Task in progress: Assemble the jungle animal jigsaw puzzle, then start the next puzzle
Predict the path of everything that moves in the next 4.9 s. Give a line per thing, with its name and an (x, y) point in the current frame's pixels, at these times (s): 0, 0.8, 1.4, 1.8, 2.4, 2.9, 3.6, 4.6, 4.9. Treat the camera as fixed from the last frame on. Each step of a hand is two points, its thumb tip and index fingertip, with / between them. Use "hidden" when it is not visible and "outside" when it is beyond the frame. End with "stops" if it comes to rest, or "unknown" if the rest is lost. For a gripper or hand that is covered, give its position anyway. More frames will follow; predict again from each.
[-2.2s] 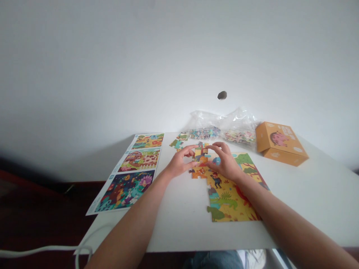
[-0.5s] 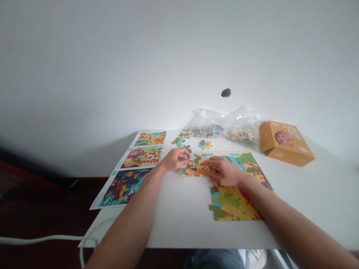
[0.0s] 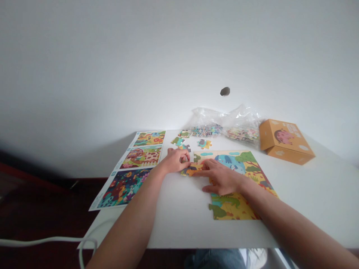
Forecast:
green treetop puzzle piece: (185, 134) (185, 134) (185, 134) (185, 134) (185, 134) (185, 134) (183, 134) (194, 143) (191, 146)
left hand: (191, 164)/(189, 161) (191, 165)/(191, 165) (191, 165)/(190, 165) (184, 153)/(186, 149) (183, 152)/(181, 147) (184, 154)/(184, 149) (177, 154)/(184, 147) (188, 154)/(189, 148) (185, 152)/(186, 145)
right hand: (205, 190)/(191, 176) (196, 193)/(192, 165) (196, 192)/(190, 174) (221, 155)/(220, 153) (221, 157)/(219, 153) (215, 160)/(212, 150) (193, 140)/(186, 132) (203, 150)/(197, 148) (203, 152)/(193, 148)

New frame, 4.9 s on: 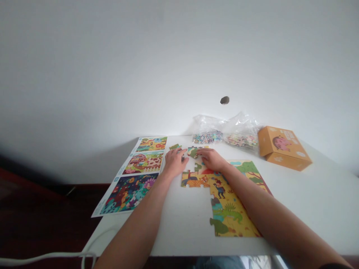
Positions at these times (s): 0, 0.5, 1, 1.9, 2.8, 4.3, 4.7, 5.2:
yellow and teal hippo puzzle piece: hidden (202, 151) (203, 151) (204, 151) (204, 150) (202, 149) (195, 152) (193, 151)
green treetop puzzle piece: (193, 152) (189, 152) (190, 153) (189, 153) (182, 152) hidden (174, 152) (174, 152)
right hand: (204, 158)/(195, 154) (206, 155)/(202, 154) (205, 155)/(202, 153) (205, 153)/(207, 147) (200, 158)/(197, 155) (203, 154)/(205, 143) (198, 159)/(196, 145) (199, 158)/(198, 146)

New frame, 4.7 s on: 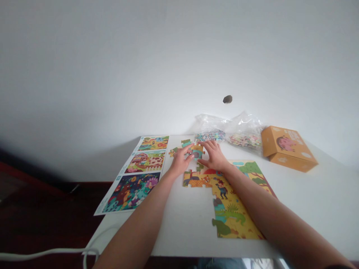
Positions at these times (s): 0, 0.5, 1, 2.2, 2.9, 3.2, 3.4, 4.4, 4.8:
yellow and teal hippo puzzle piece: (197, 151) (195, 150) (195, 150) (205, 154) (213, 138) (208, 132) (211, 153) (208, 159) (204, 164)
left hand: (192, 155)/(193, 144) (188, 156)/(192, 144) (188, 157)/(192, 144) (198, 161)/(197, 143) (202, 171)/(209, 170) (199, 167)/(206, 166) (197, 161)/(203, 157) (201, 162)/(202, 150) (198, 158)/(199, 155)
right hand: (200, 158)/(198, 144) (201, 158)/(200, 145) (201, 158)/(200, 145) (210, 160)/(208, 146) (214, 146)/(218, 137) (210, 140)/(216, 132) (215, 161)/(216, 146) (214, 168)/(215, 152) (213, 175)/(211, 157)

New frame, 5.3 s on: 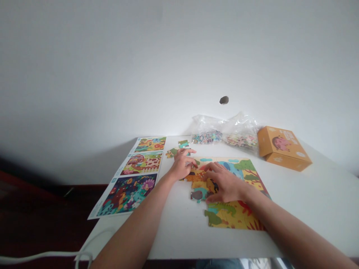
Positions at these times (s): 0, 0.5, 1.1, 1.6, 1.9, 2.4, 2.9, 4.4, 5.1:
left hand: (189, 164)/(197, 168) (190, 172)/(198, 177) (190, 173)/(198, 179) (190, 175)/(197, 179) (190, 174)/(197, 180) (190, 175)/(197, 180) (190, 175)/(196, 181) (190, 175)/(195, 181) (191, 176)/(198, 182)
right hand: (208, 203)/(204, 182) (208, 204)/(203, 183) (207, 203)/(207, 188) (208, 204)/(205, 187) (216, 189)/(202, 181) (221, 191)/(201, 185) (218, 195)/(202, 196) (212, 196)/(197, 193) (210, 190)/(205, 164)

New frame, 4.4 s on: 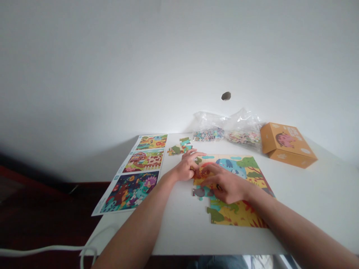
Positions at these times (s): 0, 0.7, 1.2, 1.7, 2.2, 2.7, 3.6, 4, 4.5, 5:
left hand: (192, 172)/(197, 178) (193, 173)/(200, 179) (193, 172)/(201, 179) (186, 154)/(181, 144) (182, 153)/(174, 145) (182, 156)/(186, 151) (190, 156)/(188, 157) (188, 156)/(185, 148) (176, 156)/(176, 148) (178, 152)/(171, 143)
right hand: (215, 193)/(199, 190) (212, 187)/(207, 161) (212, 185)/(205, 159) stops

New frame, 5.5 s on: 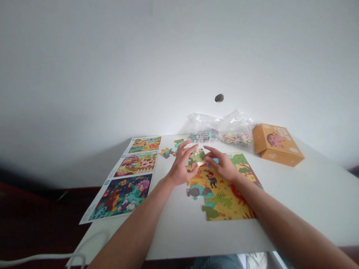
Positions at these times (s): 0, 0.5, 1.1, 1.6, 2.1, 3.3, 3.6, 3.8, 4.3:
partly assembled jungle puzzle: (227, 185) (227, 185) (227, 185) (227, 185) (227, 185) (227, 185) (234, 187) (243, 189) (243, 189)
green treetop puzzle piece: (198, 156) (203, 156) (206, 159) (201, 156) (199, 155) (176, 139) (179, 141) (181, 142) (191, 150)
left hand: (196, 166)/(196, 146) (196, 161)/(199, 148) (197, 161)/(200, 151) (196, 159)/(196, 152) (196, 162)/(195, 147) (176, 147)/(169, 137) (180, 148)/(172, 138) (182, 149)/(175, 139) (191, 158)/(188, 145)
right hand: (207, 158)/(204, 146) (206, 160)/(207, 144) (210, 154)/(213, 141) (208, 157)/(209, 143) (206, 165)/(204, 148) (209, 181)/(200, 164) (218, 182)/(206, 166) (225, 184)/(212, 165) (207, 161)/(208, 142)

